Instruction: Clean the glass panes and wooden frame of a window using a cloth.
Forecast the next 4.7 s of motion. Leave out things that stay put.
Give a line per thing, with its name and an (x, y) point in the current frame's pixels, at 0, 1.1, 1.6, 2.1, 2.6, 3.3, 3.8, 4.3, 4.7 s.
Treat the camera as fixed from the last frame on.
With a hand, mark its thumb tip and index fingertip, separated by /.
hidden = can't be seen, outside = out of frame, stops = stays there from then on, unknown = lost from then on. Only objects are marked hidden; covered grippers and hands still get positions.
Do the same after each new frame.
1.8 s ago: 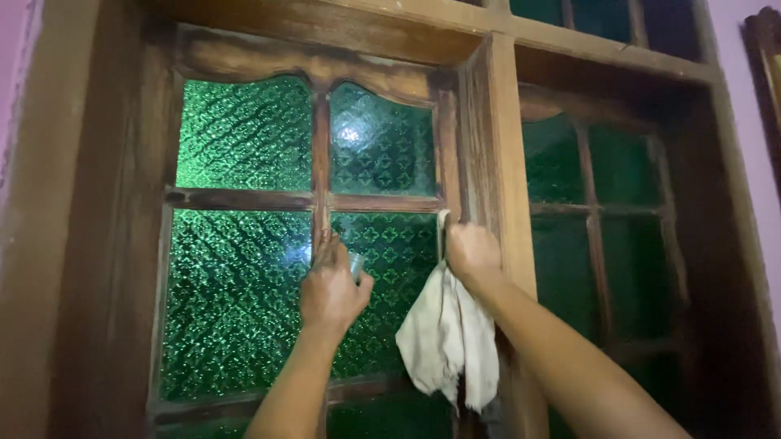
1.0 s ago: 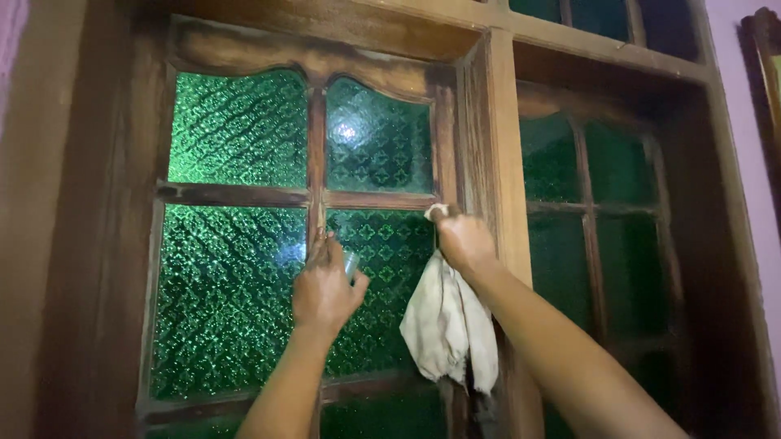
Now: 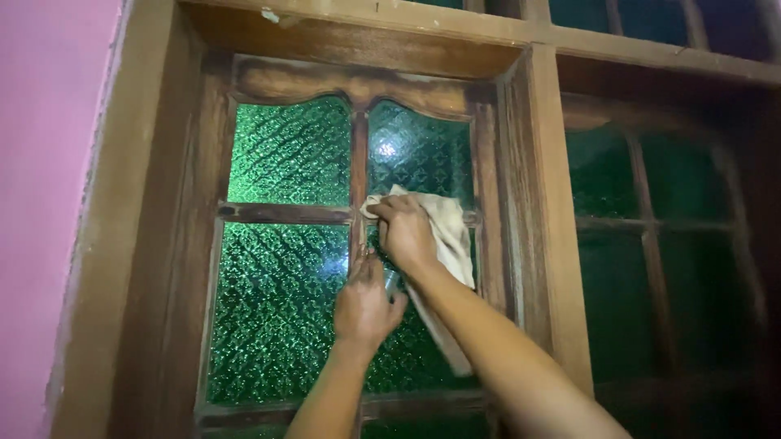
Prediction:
white cloth: (444, 254) (399, 295) (328, 258) (335, 288) (306, 274) (314, 294) (308, 296) (375, 304) (401, 391)
small clear spray bottle: (389, 283) (290, 303) (249, 296) (238, 297) (241, 299) (239, 300) (236, 299) (240, 301) (249, 306)
left hand: (399, 293)/(376, 258) (294, 308)/(267, 266) (259, 311)/(232, 276) (245, 308)/(220, 277) (249, 312)/(217, 258) (243, 312)/(217, 281) (240, 312)/(215, 278) (243, 312)/(218, 282) (260, 318)/(224, 286)
right hand: (384, 218)/(372, 209) (372, 220)/(364, 205) (255, 213)/(241, 198) (321, 218)/(310, 206) (254, 215)/(243, 202) (307, 213)/(308, 198) (283, 232)/(266, 205) (360, 228)/(346, 211) (369, 336)/(356, 314)

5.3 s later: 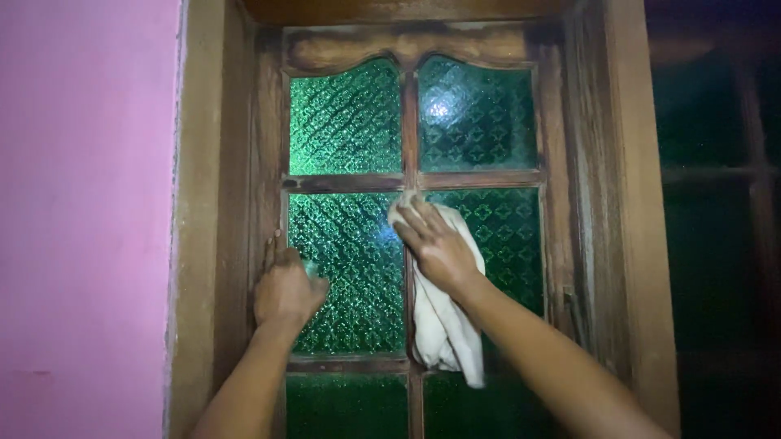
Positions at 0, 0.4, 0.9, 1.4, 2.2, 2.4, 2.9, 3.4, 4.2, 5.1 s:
white cloth: (442, 299) (458, 373) (440, 301) (460, 350) (444, 335) (458, 400) (470, 414) (423, 267) (408, 251) (449, 334)
small clear spray bottle: (310, 270) (310, 269) (320, 264) (371, 239) (359, 208) (360, 208) (362, 213) (336, 222) (315, 200) hidden
left hand: (320, 278)/(287, 246) (319, 276)/(283, 246) (329, 274)/(294, 250) (379, 242)/(351, 217) (371, 222)/(341, 183) (373, 223)/(339, 179) (372, 230)/(347, 202) (344, 237)/(320, 187) (326, 216)/(298, 187) (367, 286)/(353, 269)
right hand: (412, 241)/(397, 220) (413, 338)/(394, 318) (403, 249)/(380, 232) (417, 304)/(378, 285) (403, 273)/(375, 249) (415, 348)/(381, 334) (433, 402)/(401, 380) (416, 206)/(397, 178) (402, 179)/(400, 162) (459, 250)/(459, 256)

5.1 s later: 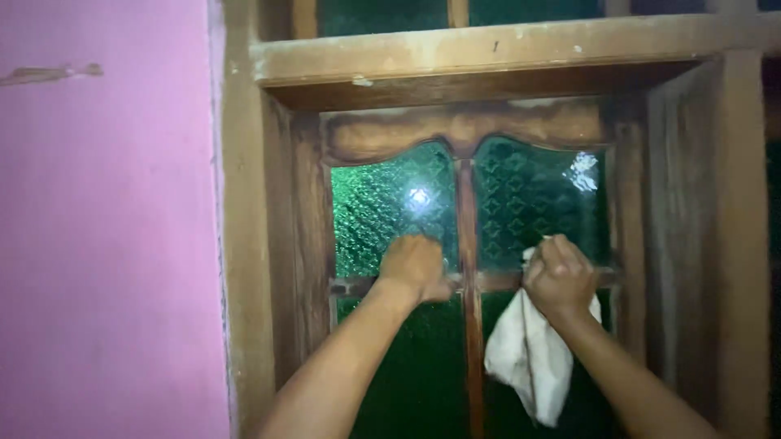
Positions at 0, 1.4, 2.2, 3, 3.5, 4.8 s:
white cloth: (535, 335) (478, 353) (452, 313) (446, 305) (421, 299) (476, 308)
small clear spray bottle: hidden (412, 240) (407, 240) (419, 241) (361, 261) (350, 270)
left hand: (448, 284)/(429, 266) (421, 247)/(400, 218) (405, 252)/(390, 213) (416, 255)/(403, 218) (361, 270)/(344, 224) (355, 275)/(333, 226)
right hand: (545, 250)/(545, 257) (439, 280)/(435, 261) (487, 224)/(498, 217) (464, 232)/(480, 209) (391, 246)/(376, 220) (459, 251)/(450, 221)

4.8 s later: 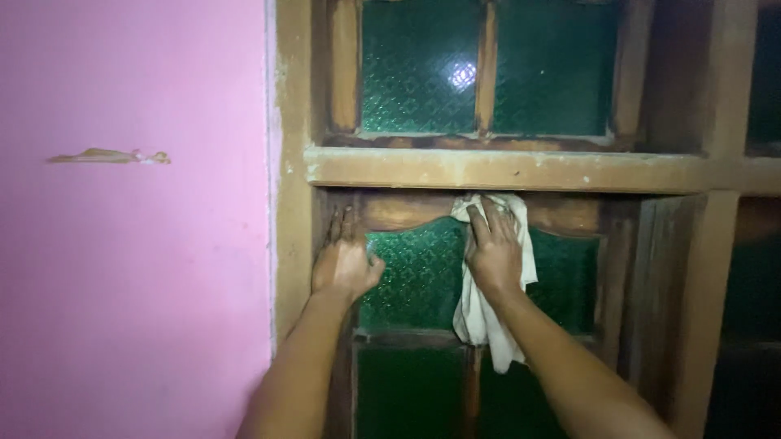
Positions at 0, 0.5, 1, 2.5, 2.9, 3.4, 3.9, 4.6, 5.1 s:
white cloth: (491, 293) (415, 273) (423, 269) (499, 278) (493, 283) (474, 272) (463, 309) (475, 312) (482, 332)
small clear spray bottle: (370, 252) (374, 257) (377, 266) (422, 223) (412, 224) (394, 229) (445, 248) (469, 249) (476, 257)
left hand: (374, 257)/(352, 208) (378, 276)/(354, 226) (380, 282)/(356, 235) (430, 234)/(407, 196) (418, 232)/(399, 196) (399, 233)/(381, 205) (451, 260)/(433, 218) (471, 266)/(452, 224) (485, 271)/(462, 226)
right hand: (476, 237)/(470, 208) (389, 246)/(361, 218) (399, 239)/(375, 205) (484, 230)/(465, 198) (500, 232)/(497, 192) (465, 228)/(449, 193) (471, 260)/(480, 225) (478, 260)/(498, 211) (493, 273)/(504, 238)

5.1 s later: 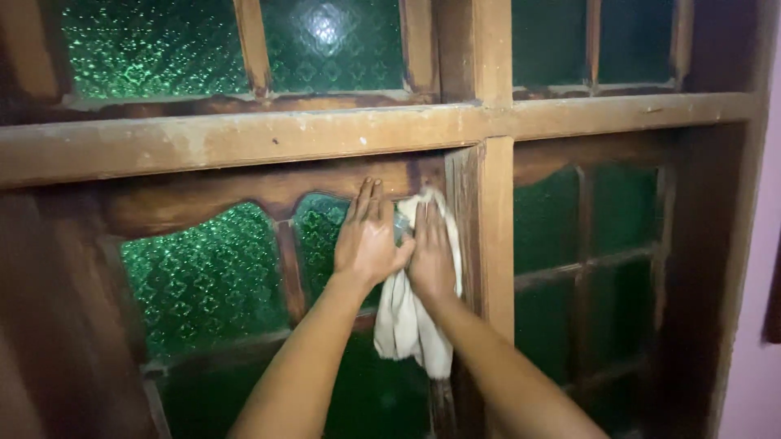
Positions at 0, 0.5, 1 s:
white cloth: (412, 299) (431, 316) (435, 295)
small clear spray bottle: (400, 227) (420, 253) (416, 240)
left hand: (410, 240)/(383, 197) (429, 262)/(402, 235) (424, 258)/(396, 230)
right hand: (417, 239)/(424, 204) (424, 264)/(435, 226) (419, 245)/(439, 193)

